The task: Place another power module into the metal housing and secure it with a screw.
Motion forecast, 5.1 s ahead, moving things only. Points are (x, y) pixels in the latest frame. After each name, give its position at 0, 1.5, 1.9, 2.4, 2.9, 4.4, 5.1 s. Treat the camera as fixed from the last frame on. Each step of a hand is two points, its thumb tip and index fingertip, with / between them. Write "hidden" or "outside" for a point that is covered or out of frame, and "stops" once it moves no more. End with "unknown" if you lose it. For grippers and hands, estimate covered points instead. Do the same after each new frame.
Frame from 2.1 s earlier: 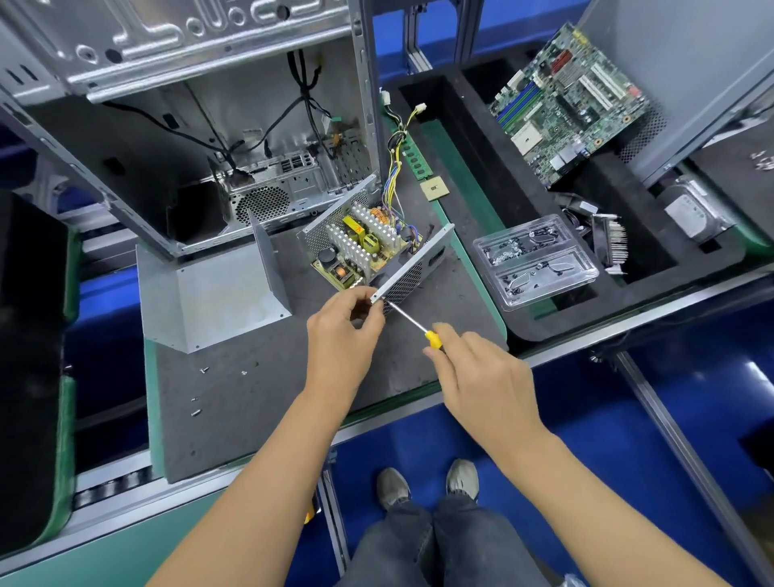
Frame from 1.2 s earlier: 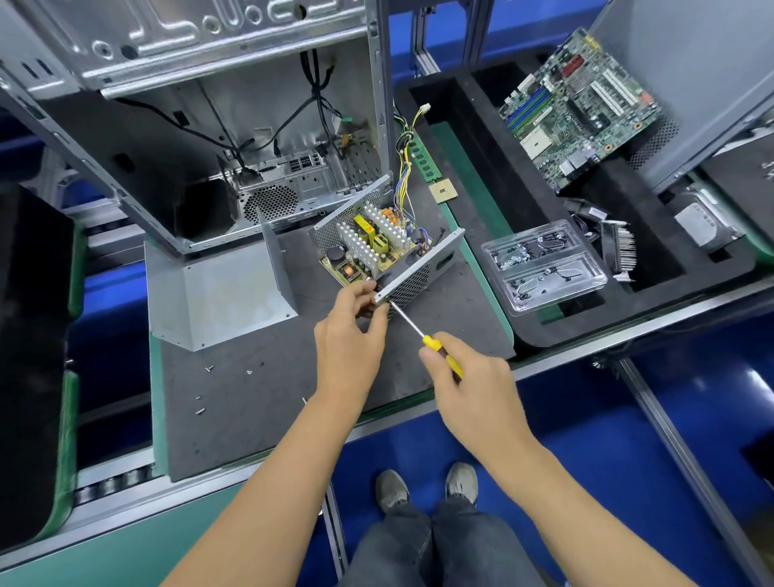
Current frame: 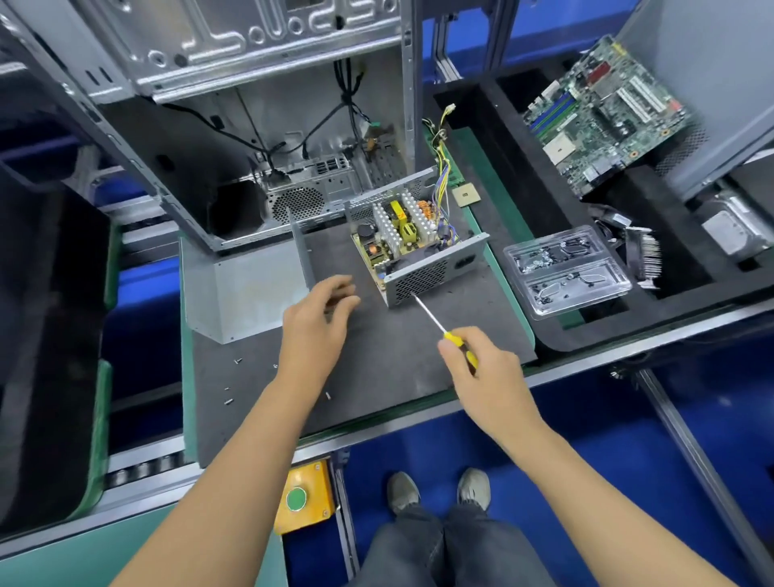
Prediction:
power supply unit with perforated metal housing: (414, 242) (414, 242) (414, 242) (411, 239) (410, 240) (429, 231) (411, 238)
yellow and black screwdriver: (452, 338) (437, 360) (436, 360) (445, 342) (441, 342) (489, 317) (457, 167)
small silver screw: (328, 395) (382, 348) (390, 346) (403, 303) (402, 304) hidden hidden
left hand: (353, 302)/(352, 282) (374, 347)/(381, 341) (380, 345)/(389, 323) (392, 312)/(384, 278) (386, 305)/(381, 276) (432, 254)/(402, 279) (400, 253)/(408, 264)
right hand: (446, 339)/(444, 350) (430, 360)/(431, 374) (434, 354)/(429, 370) (439, 333)/(433, 349) (435, 333)/(433, 350) (489, 316)/(490, 329) (431, 181)/(441, 146)

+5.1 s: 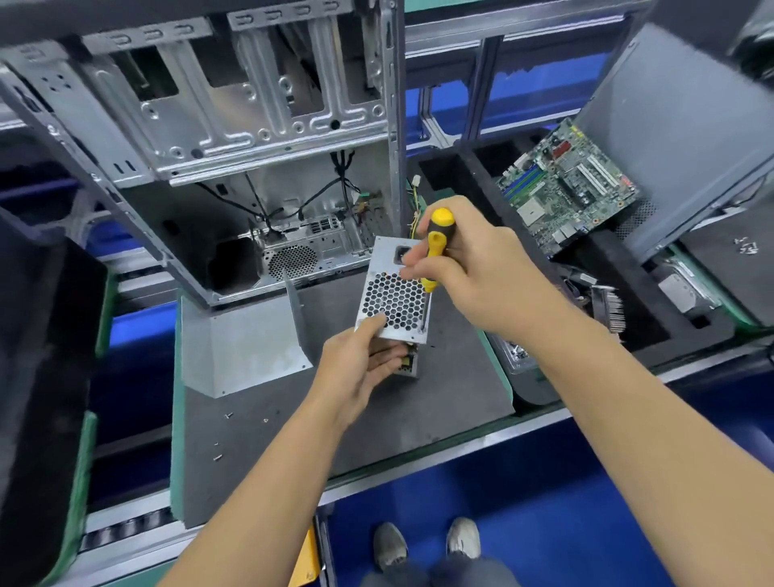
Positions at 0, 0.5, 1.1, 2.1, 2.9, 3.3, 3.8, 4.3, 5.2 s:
yellow and black screwdriver: (434, 257) (440, 258) (483, 263) hidden (416, 273) (427, 274) (434, 278) (431, 286) (441, 291)
left hand: (387, 316)/(395, 325) (398, 305)/(398, 312) (396, 269)/(401, 299) (376, 271)/(375, 304) (378, 269)/(381, 304) (377, 267)/(381, 306) (376, 269)/(379, 303) (376, 266)/(368, 301) (376, 269)/(374, 304)
right hand: (413, 267)/(420, 241) (417, 243)/(416, 229) (520, 169)/(523, 213) (419, 169)/(414, 231) (402, 254)/(416, 247) (430, 274)/(414, 270) (437, 275)/(429, 254) (432, 274)/(430, 254) (442, 271)/(445, 265)

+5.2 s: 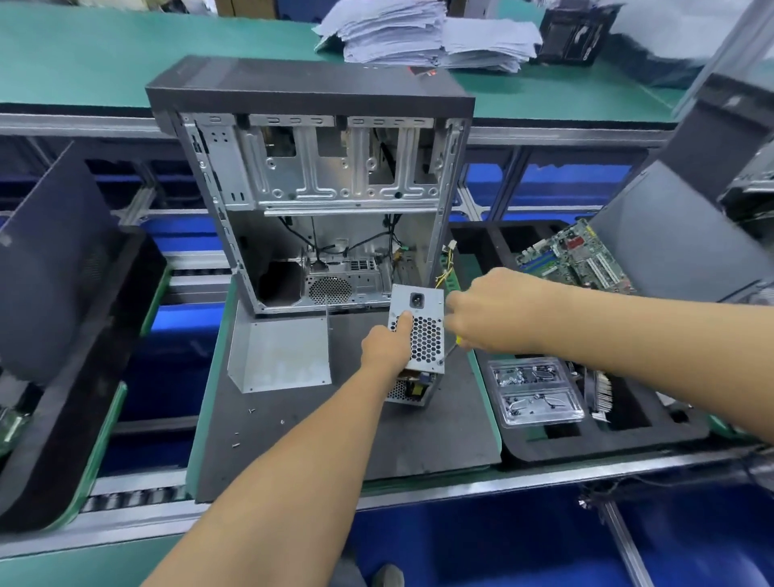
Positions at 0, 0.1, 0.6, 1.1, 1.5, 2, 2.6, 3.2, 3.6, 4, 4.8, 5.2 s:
yellow and black screwdriver: (460, 339) (452, 342) (457, 344) (463, 337) (464, 333) (460, 334) (456, 337) (428, 293) (439, 315) (439, 318) (430, 317) (425, 318)
left hand: (405, 311)/(395, 341) (404, 312)/(395, 341) (405, 312)/(397, 342) (405, 311)/(399, 343) (405, 311)/(399, 341) (405, 311)/(402, 344) (409, 311)/(402, 341) (229, 421)/(236, 420) (273, 426)/(271, 418) (212, 409)/(222, 401) (228, 450)/(229, 447) (327, 339)/(329, 331)
right hand: (463, 324)/(466, 320) (469, 316)/(474, 324) (470, 324)/(482, 328) (470, 324)/(471, 317) (469, 334)/(479, 324) (461, 346)/(484, 331) (453, 340)/(485, 329) (423, 296)/(427, 304) (436, 320)/(435, 323) (436, 323)/(434, 323) (430, 321)/(425, 326) (436, 325)/(435, 313)

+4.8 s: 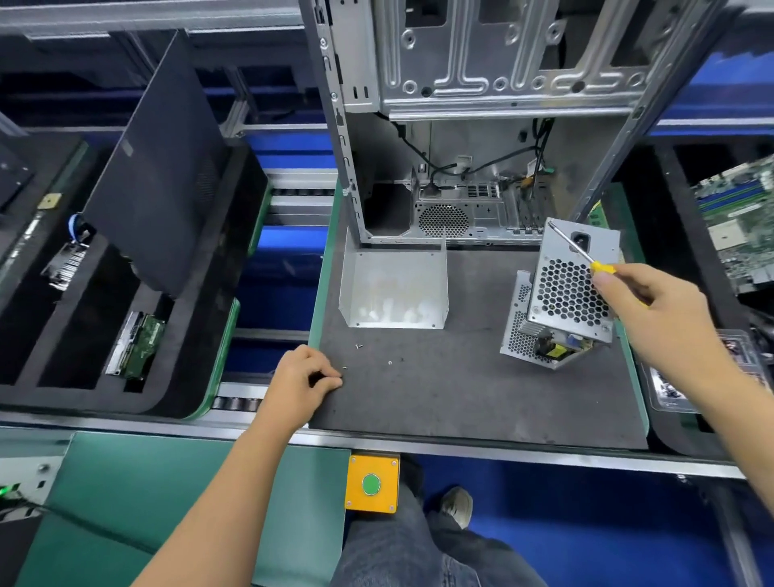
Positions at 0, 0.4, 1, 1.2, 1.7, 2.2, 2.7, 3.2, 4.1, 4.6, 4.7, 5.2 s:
yellow and black screwdriver: (601, 267) (618, 264) (663, 262) (669, 259) (732, 203) outside (769, 167) (766, 170) outside (736, 218) (742, 216) (730, 214)
small silver screw: hidden hidden (585, 246) (593, 249) (641, 235) (657, 251) (648, 255) (654, 254) hidden hidden hidden hidden
left hand: (336, 381)/(339, 380) (454, 283)/(459, 273) (534, 265)/(541, 258) (542, 271)/(544, 259) (584, 260)/(589, 225) (623, 266)/(634, 228) (615, 274)/(621, 248) (610, 267)/(628, 244) (616, 266)/(614, 256) (619, 303)/(581, 231) (620, 302)/(581, 232) (612, 301)/(576, 234)
right hand: (599, 273)/(591, 279) (618, 281)/(621, 265) (658, 269)/(638, 280) (656, 258)/(656, 292) (690, 197)/(677, 219) (680, 188)/(700, 202) (647, 205)/(681, 212) (646, 205)/(682, 211) (665, 186)/(676, 165) (653, 219)/(673, 204) (660, 197)/(682, 200) (662, 224)/(703, 220)

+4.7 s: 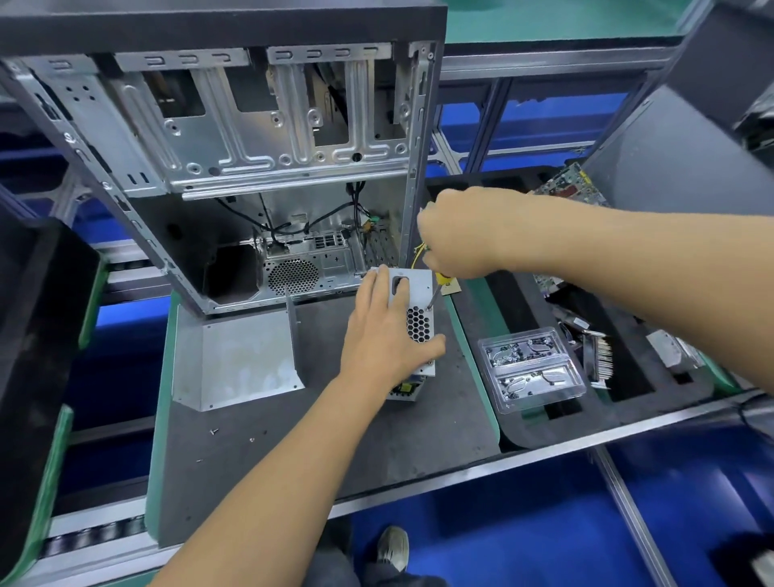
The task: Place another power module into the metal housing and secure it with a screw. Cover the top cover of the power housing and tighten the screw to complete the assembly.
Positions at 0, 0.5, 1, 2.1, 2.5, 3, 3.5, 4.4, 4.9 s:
power supply unit with perforated metal housing: (410, 330) (408, 329) (409, 328) (414, 329) (413, 329) (394, 336) (394, 336) (366, 362) (357, 395)
yellow and black screwdriver: (443, 278) (437, 276) (437, 277) (444, 285) (439, 281) (468, 337) (456, 380) stops
grey sheet-metal top cover: (239, 356) (239, 356) (239, 356) (239, 356) (239, 356) (239, 356) (239, 356) (232, 325) (321, 321)
left hand: (441, 333)/(401, 274) (435, 333)/(398, 277) (435, 333)/(399, 277) (438, 335)/(403, 280) (435, 332)/(400, 276) (322, 318)/(288, 312) (309, 365)/(295, 351) (166, 338)/(177, 328) (241, 316)/(249, 301)
right hand: (434, 246)/(450, 246) (441, 268)/(463, 263) (441, 268)/(461, 264) (453, 276)/(442, 263) (437, 273)/(464, 269) (472, 339)/(472, 336) (353, 303)/(426, 252) (389, 363)/(439, 336) (404, 306)/(398, 285)

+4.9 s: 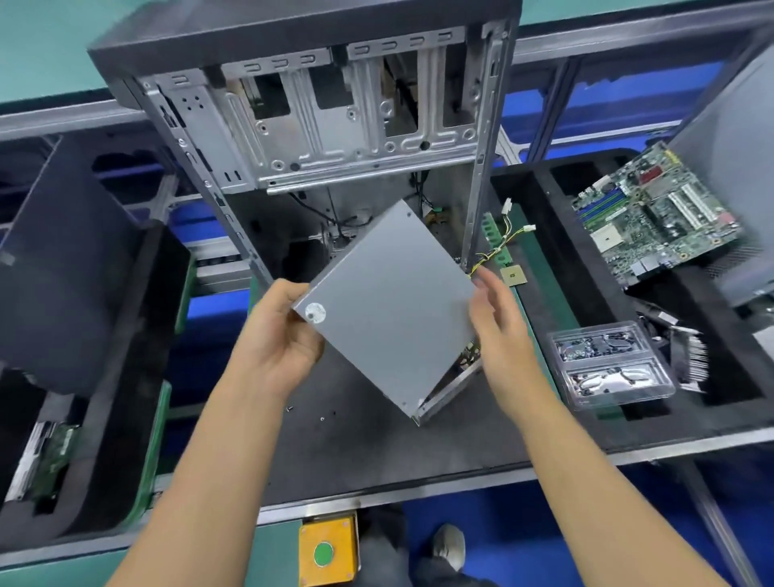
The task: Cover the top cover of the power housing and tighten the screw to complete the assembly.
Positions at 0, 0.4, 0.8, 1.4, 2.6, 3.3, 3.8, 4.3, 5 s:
power supply unit with perforated metal housing: (445, 385) (445, 385) (445, 385) (445, 385) (445, 385) (433, 339) (427, 300) (442, 296) (482, 311)
grey sheet-metal top cover: (389, 306) (418, 236) (425, 239) (428, 319) (425, 333) (427, 339) (430, 344) (416, 367) (410, 367)
left hand: (320, 297)/(327, 283) (353, 279)/(359, 267) (355, 261)/(382, 302) (406, 329)/(391, 344) (399, 347)/(405, 363) (397, 352)/(408, 359) (386, 341)/(363, 337) (369, 320)/(384, 333) (359, 331)/(370, 330)
right hand: (475, 289)/(465, 271) (485, 243)/(448, 266) (477, 220)/(466, 228) (462, 290)/(456, 308) (458, 292)/(469, 327) (455, 298)/(489, 323) (441, 290)/(449, 302) (476, 338)/(463, 317) (464, 319)/(469, 313)

